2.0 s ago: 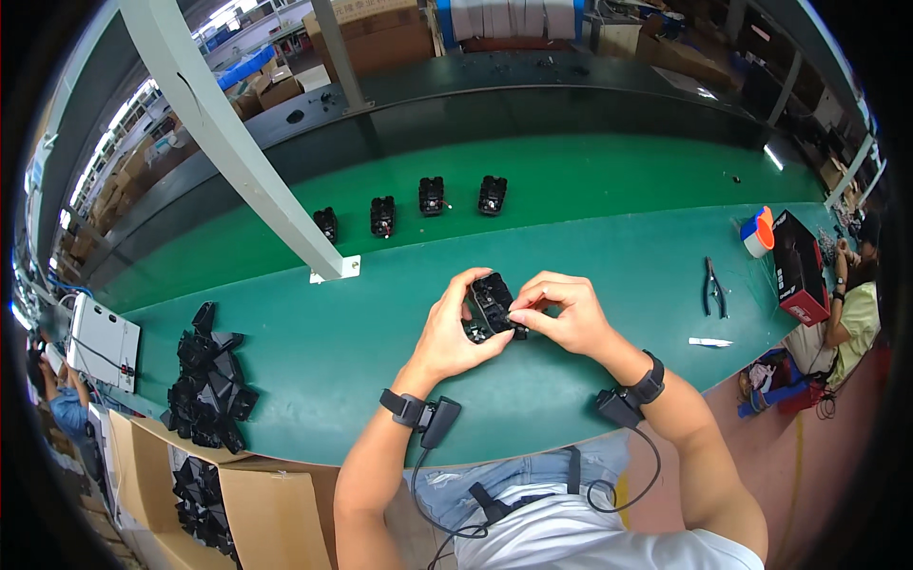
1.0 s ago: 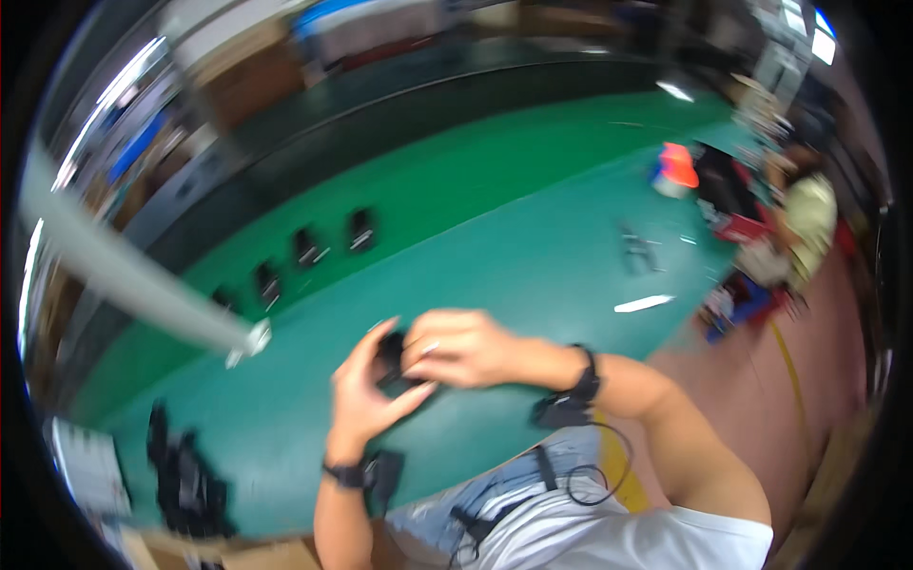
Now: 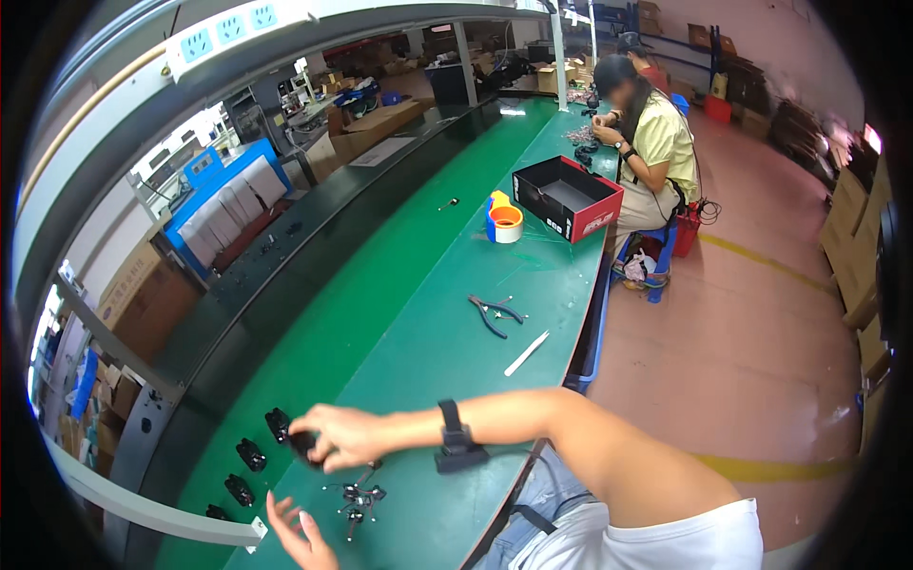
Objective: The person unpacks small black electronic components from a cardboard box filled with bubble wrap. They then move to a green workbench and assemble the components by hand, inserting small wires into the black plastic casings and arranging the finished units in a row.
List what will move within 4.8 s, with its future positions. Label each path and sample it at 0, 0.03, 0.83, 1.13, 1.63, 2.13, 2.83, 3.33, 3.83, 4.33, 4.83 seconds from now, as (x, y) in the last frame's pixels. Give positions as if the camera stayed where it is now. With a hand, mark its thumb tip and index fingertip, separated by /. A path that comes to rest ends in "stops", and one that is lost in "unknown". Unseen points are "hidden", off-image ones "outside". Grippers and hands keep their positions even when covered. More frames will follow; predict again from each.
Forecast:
black plastic casing: (307, 445) (305, 428) (316, 369) stops
black plastic casing: hidden hidden hidden outside (321, 526) (337, 493) (346, 498) (347, 495) (347, 498) (343, 504) (359, 497)
small wired component: hidden hidden (374, 464) (378, 457) (354, 479) (364, 489) (364, 463) (376, 501) (376, 491) hidden hidden
left hand: (309, 517)/(273, 497) (298, 526)/(265, 508) outside outside (325, 515)/(312, 496) (382, 499)/(317, 464) (392, 497)/(350, 472) (395, 497)/(335, 469) (399, 498)/(341, 466) (389, 502)/(327, 472) (397, 491)/(331, 463)
right hand: (341, 481)/(324, 472) (330, 457)/(316, 449) (354, 411)/(343, 402) (381, 464)/(366, 457) (359, 478)/(351, 474) (368, 480)/(357, 477) (375, 461)/(365, 462) (382, 498)/(372, 494) (381, 492)/(370, 487) (385, 504)/(364, 487) (387, 487)/(384, 485)

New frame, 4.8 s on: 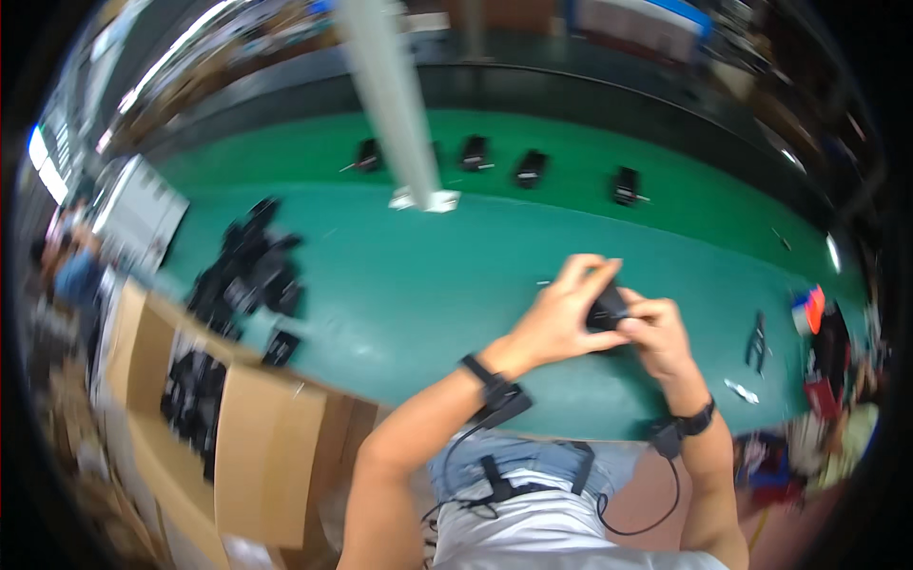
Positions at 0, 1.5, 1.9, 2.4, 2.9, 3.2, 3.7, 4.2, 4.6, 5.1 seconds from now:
black plastic casing: (606, 306) (688, 186) stops
black plastic casing: (281, 348) (553, 235) (570, 268) (568, 272) (563, 263) (560, 264) (603, 286) (601, 286) (605, 292) (596, 287)
small wired component: hidden (577, 284) (601, 278) (600, 281) (585, 295) (589, 288) (594, 296) (594, 306) hidden hidden
left hand: (620, 340)/(618, 257) (551, 264)/(546, 209) (569, 300)/(561, 253) (569, 297)/(566, 265) (543, 291)/(571, 249) (529, 297)/(572, 251) (583, 330)/(586, 251) (588, 335)/(590, 257) (592, 337)/(594, 264) (597, 316)/(594, 254)
right hand: (618, 327)/(610, 321) (570, 298)/(575, 261) (592, 287)/(598, 272) (605, 280)/(604, 279) (595, 297)/(593, 290) (599, 293)/(599, 289) (603, 302)/(608, 294) (603, 311)/(610, 302) (610, 325)/(601, 320) (611, 307)/(592, 303)

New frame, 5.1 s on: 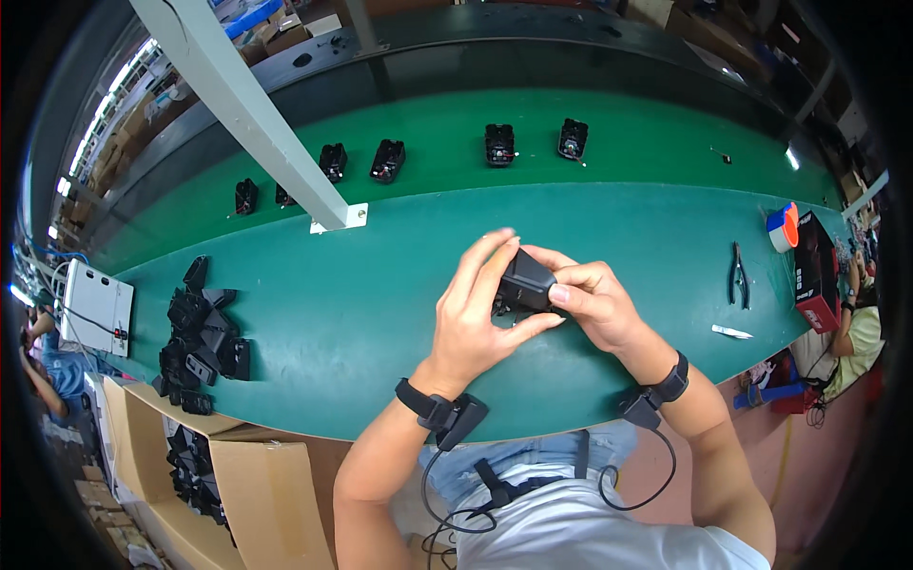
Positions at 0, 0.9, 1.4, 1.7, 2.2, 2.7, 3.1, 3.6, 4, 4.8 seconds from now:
black plastic casing: (526, 282) (529, 295) (628, 140) (622, 138) (601, 145) stops
black plastic casing: (238, 359) (238, 359) (252, 353) (260, 349) (455, 297) (548, 265) (560, 272) (557, 279) (550, 273) (530, 285)
small wired component: hidden hidden hidden hidden hidden hidden hidden hidden (596, 239) (564, 252)
left hand: (543, 305)/(520, 241) (549, 313)/(527, 242) (267, 343)/(230, 330) (288, 350)/(263, 351) (466, 306)/(439, 293) (557, 280)/(536, 227) (569, 288)/(557, 245) (570, 296)/(561, 253) (568, 291)/(555, 248) (555, 309)/(539, 256)
right hand: (554, 293)/(533, 293) (580, 279)/(561, 292) (620, 154)/(625, 146) (626, 146)/(626, 126) (542, 291)/(528, 274) (571, 262)/(566, 245) (578, 252)/(569, 238) (589, 235)/(585, 220) (597, 228)/(587, 214) (570, 260)/(570, 248)

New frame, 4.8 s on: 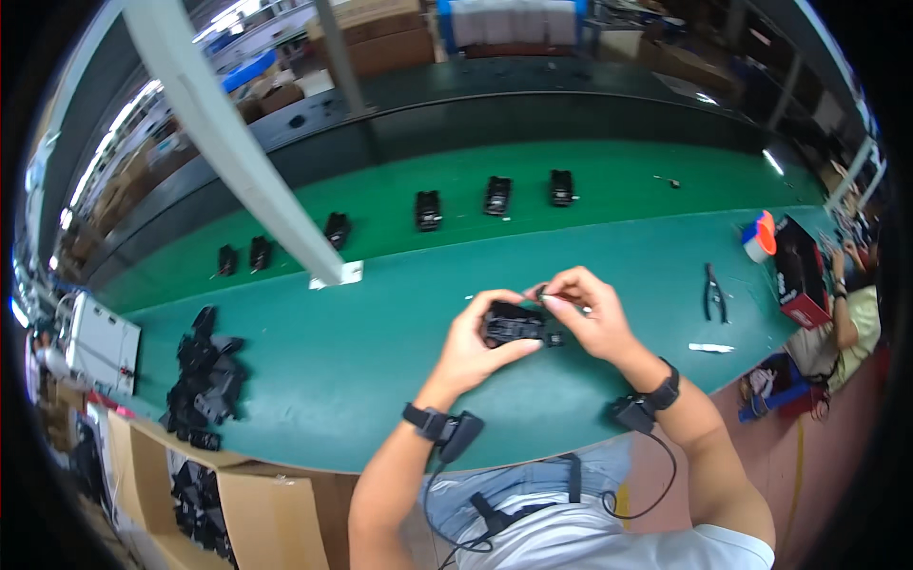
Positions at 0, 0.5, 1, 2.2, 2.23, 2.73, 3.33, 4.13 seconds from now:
black plastic casing: (514, 325) (519, 335) (510, 325) (508, 333) (510, 328) (532, 261) (548, 206) (583, 190)
small wired component: (544, 295) (529, 345) hidden hidden hidden hidden hidden hidden
left hand: (537, 345)/(521, 300) (532, 363)/(520, 284) (519, 339)/(492, 280) (498, 325)/(486, 277) (495, 325)/(483, 277) (488, 319)/(479, 282) (502, 357)/(506, 319) (480, 326)/(479, 302)
right hand: (549, 301)/(548, 291) (539, 343)/(536, 334) (511, 332)/(513, 334) (493, 371)/(487, 325) (487, 372)/(482, 329) (480, 373)/(472, 330) (568, 238)/(570, 227) (516, 302)/(515, 269)

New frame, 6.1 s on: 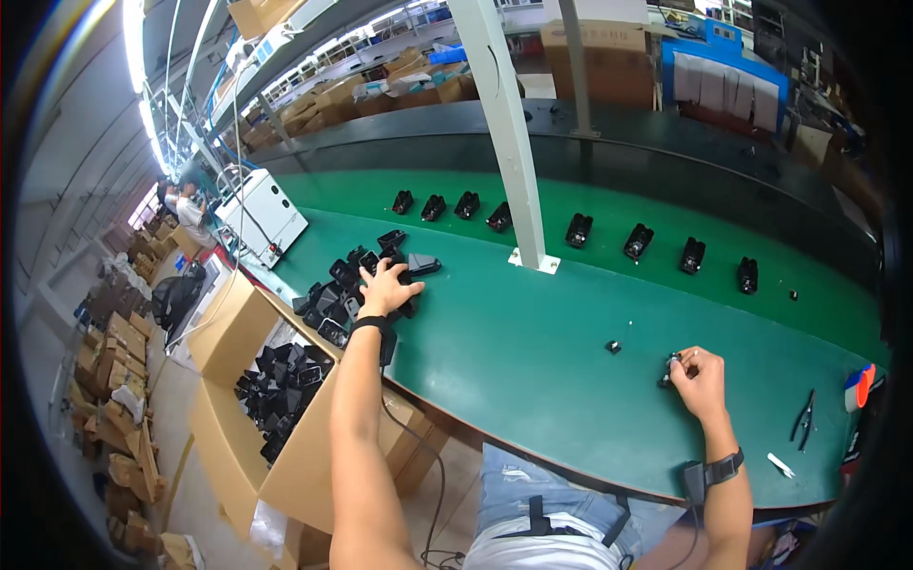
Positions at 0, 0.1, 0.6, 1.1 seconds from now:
bunch of black plastic casings: (397, 296) (400, 304) (464, 333) (545, 354)
black plastic casing: (422, 265) (425, 265) (476, 264) (488, 262)
left hand: (423, 289)/(405, 268) (428, 298)/(414, 275) (493, 324)/(487, 299) (553, 377)/(569, 325)
right hand: (675, 362)/(682, 372) (675, 363)/(686, 370) (675, 357)/(677, 345) (676, 353)/(679, 348)

